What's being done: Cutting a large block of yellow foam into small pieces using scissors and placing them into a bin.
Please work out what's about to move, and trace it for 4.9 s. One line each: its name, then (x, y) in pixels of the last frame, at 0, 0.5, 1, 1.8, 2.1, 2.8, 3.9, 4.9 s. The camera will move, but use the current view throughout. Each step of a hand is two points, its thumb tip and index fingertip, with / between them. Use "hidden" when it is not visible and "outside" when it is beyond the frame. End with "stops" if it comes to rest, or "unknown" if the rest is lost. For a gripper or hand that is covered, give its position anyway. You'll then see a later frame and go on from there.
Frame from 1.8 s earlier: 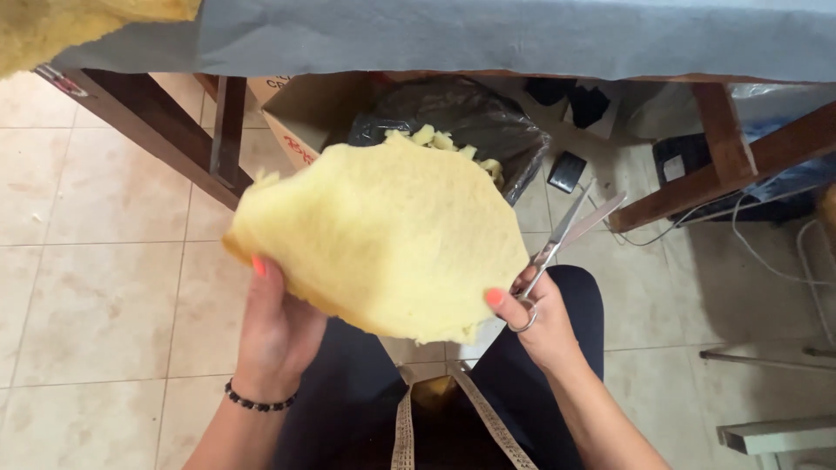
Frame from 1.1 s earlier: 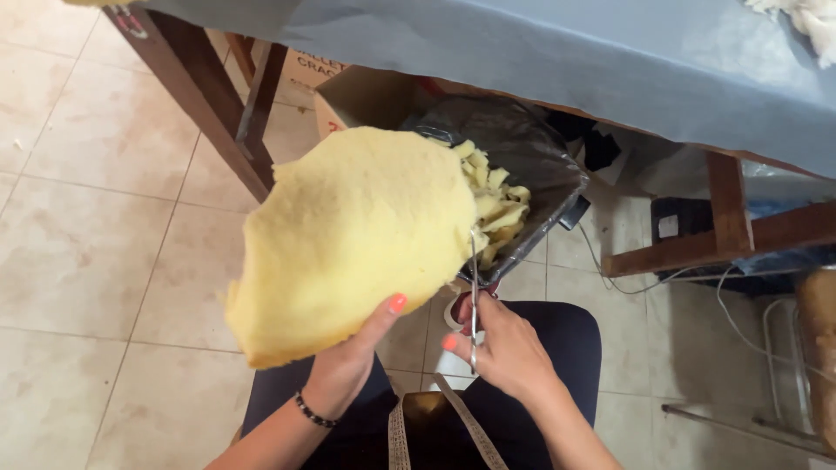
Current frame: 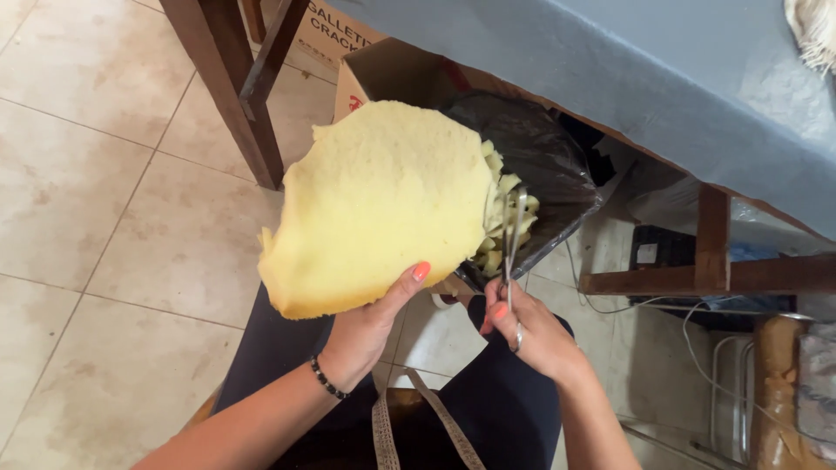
large yellow foam piece: (379, 206) (394, 219) (399, 230) (404, 236) stops
metal scissors: (508, 268) (504, 269) (510, 242) (529, 249) (527, 238) (536, 261) (555, 251) (562, 252)
left hand: (426, 271)/(396, 228) (431, 286)/(418, 261) (435, 297)/(426, 261) (435, 308)/(422, 266) (434, 301)/(417, 262) (405, 288)/(403, 260) (426, 292)/(412, 252) (409, 292)/(405, 263)
right hand: (492, 304)/(487, 312) (478, 309)/(494, 317) (479, 283)/(507, 295) (502, 300)/(541, 283) (504, 289)/(534, 289) (520, 306)/(533, 292) (534, 288)/(549, 285) (552, 282)/(550, 289)

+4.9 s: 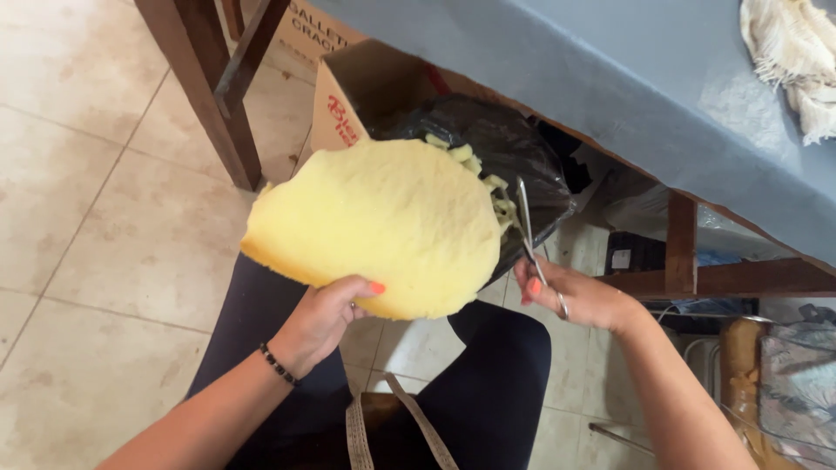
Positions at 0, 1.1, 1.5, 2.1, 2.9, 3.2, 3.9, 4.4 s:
large yellow foam piece: (379, 227) (372, 214) (375, 218) (363, 206) (373, 210) (373, 207) (377, 211) (347, 193)
metal scissors: (530, 249) (508, 259) (493, 247) (503, 257) (483, 252) (483, 254) (483, 240) (498, 257)
left hand: (380, 288)/(378, 261) (379, 275)/(370, 252) (393, 282)/(381, 249) (383, 268)/(372, 242) (402, 272)/(384, 241) (401, 271)/(381, 237) (396, 268)/(392, 238) (358, 258)/(367, 258)
right hand: (520, 278)/(520, 287) (486, 310)/(521, 285) (474, 294)/(510, 297) (482, 308)/(506, 297) (458, 288)/(477, 302) (461, 291)/(476, 305) (460, 269)/(472, 293) (482, 300)/(486, 304)

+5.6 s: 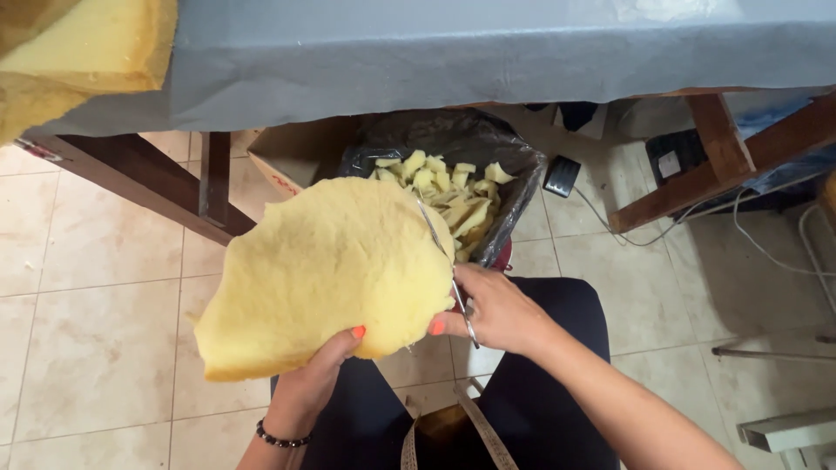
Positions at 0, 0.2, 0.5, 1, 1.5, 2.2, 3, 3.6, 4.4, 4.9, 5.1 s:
large yellow foam piece: (329, 277) (321, 265) (318, 253) (280, 251) (269, 264) (379, 319) (321, 278) (301, 255) (342, 297) (311, 279) (335, 296)
metal scissors: (451, 272) (444, 259) (447, 255) (505, 255) (492, 293) (527, 317) (478, 333) (453, 270) (495, 248) (479, 261) (460, 255)
left hand: (359, 328)/(352, 304) (349, 320)/(333, 283) (346, 308)/(339, 288) (311, 303)/(309, 279) (309, 306)/(302, 286) (402, 404)/(384, 333) (340, 298)/(354, 293) (348, 263)/(350, 266) (251, 415)/(245, 274) (320, 368)/(283, 315) (348, 390)/(316, 325)
right hand: (434, 329)/(442, 298) (426, 315)/(458, 310) (433, 295)/(456, 309) (521, 283)/(485, 314) (487, 316)/(483, 349) (498, 386)/(484, 341) (462, 395)/(460, 361) (444, 275)/(450, 308) (473, 296)/(469, 295) (460, 317)/(481, 289) (445, 302)/(474, 292)

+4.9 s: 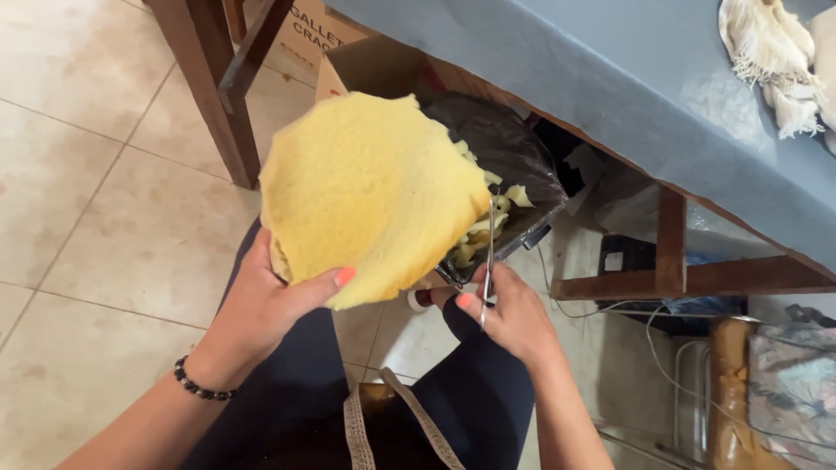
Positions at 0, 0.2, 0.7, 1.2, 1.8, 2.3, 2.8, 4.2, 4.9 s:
large yellow foam piece: (368, 196) (377, 223) (367, 215) (367, 219) (365, 221) (362, 221) (369, 227) (363, 221) (351, 216)
metal scissors: (490, 257) (477, 244) (475, 242) (500, 255) (485, 253) (508, 261) (494, 255) (475, 249) (497, 262)
left hand: (347, 280)/(317, 218) (356, 314)/(340, 242) (341, 293)/(320, 233) (338, 285)/(321, 229) (336, 277)/(326, 231) (331, 278)/(323, 230) (336, 290)/(339, 238) (346, 290)/(332, 238) (327, 273)/(319, 231)
right hand: (457, 297)/(475, 283) (449, 278)/(470, 282) (454, 279)/(470, 290) (476, 298)/(498, 289) (469, 297)/(494, 300) (500, 280)/(502, 301) (483, 295)/(491, 297) (452, 295)/(486, 297) (479, 301)/(489, 296)

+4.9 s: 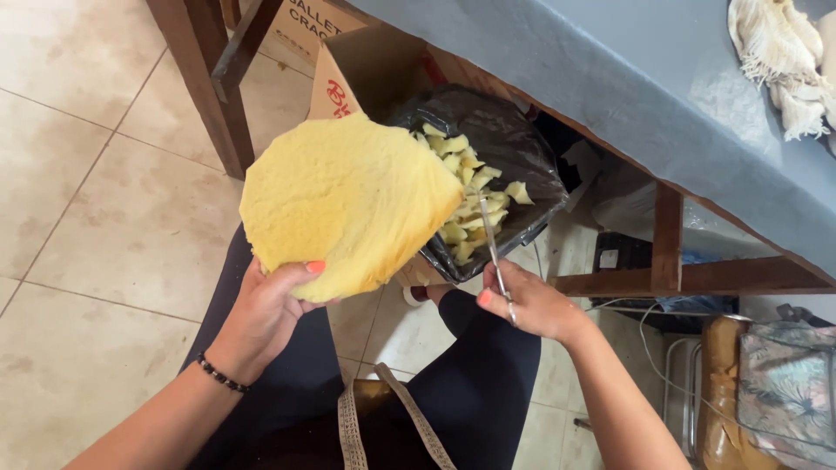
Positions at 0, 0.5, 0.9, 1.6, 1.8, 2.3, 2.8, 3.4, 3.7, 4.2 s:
large yellow foam piece: (346, 205) (358, 215) (358, 216) (352, 210) (369, 219) (358, 189) (366, 200) (366, 183) (351, 177) (352, 173)
metal scissors: (494, 255) (475, 252) (474, 252) (481, 270) (480, 248) (474, 246) (486, 255) (470, 242) (491, 241) (484, 258)
left hand: (321, 263)/(313, 220) (335, 270)/(329, 227) (331, 266)/(324, 227) (311, 267)/(320, 229) (332, 275)/(343, 233) (315, 240)/(319, 193) (312, 248)/(325, 198) (311, 224)/(321, 173) (295, 215)/(305, 172) (301, 229)/(310, 175)
right hand: (475, 294)/(485, 288) (452, 288)/(472, 298) (460, 289)/(470, 303) (495, 295)/(466, 329) (479, 278)/(457, 299) (462, 281)/(470, 305) (472, 300)/(482, 294) (451, 286)/(465, 296) (473, 281)/(480, 291) (473, 306)/(479, 314)

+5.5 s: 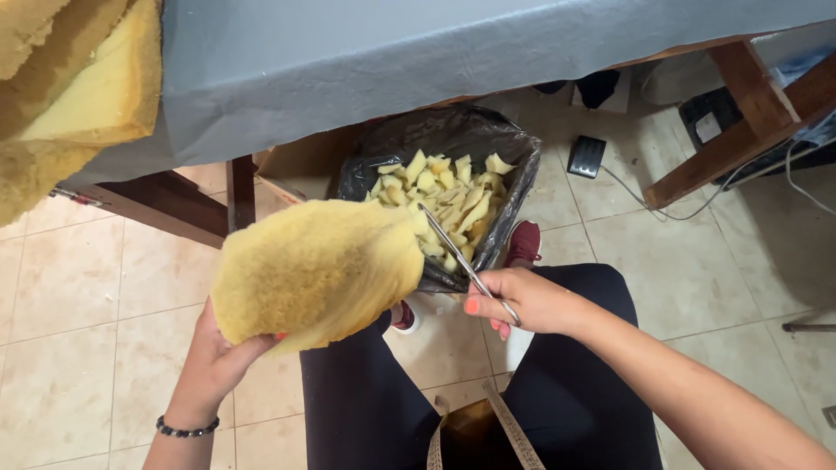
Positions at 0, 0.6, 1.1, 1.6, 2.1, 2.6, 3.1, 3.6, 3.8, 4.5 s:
large yellow foam piece: (316, 272) (344, 274) (350, 278) (359, 282) (357, 286) (348, 270) (342, 261) (330, 259) stops
metal scissors: (464, 262) (450, 259) (462, 262) (449, 257) (456, 278) (458, 252) (453, 261) (464, 248) (462, 265) (467, 247)
left hand: (279, 332)/(259, 282) (304, 333)/(313, 289) (301, 329)/(315, 287) (309, 329)/(320, 288) (311, 338)/(323, 292) (307, 319)/(318, 279) (314, 315)/(320, 288) (297, 312)/(302, 277) (306, 323)/(300, 279) (305, 322)/(306, 287)
right hand: (464, 307)/(485, 314) (440, 315)/(482, 299) (458, 317)/(495, 290) (450, 308)/(478, 301) (468, 322)/(481, 316) (463, 292)/(488, 304) (452, 303)/(473, 308) (466, 286)/(490, 294) (464, 309)/(489, 296) (472, 289)/(495, 295)

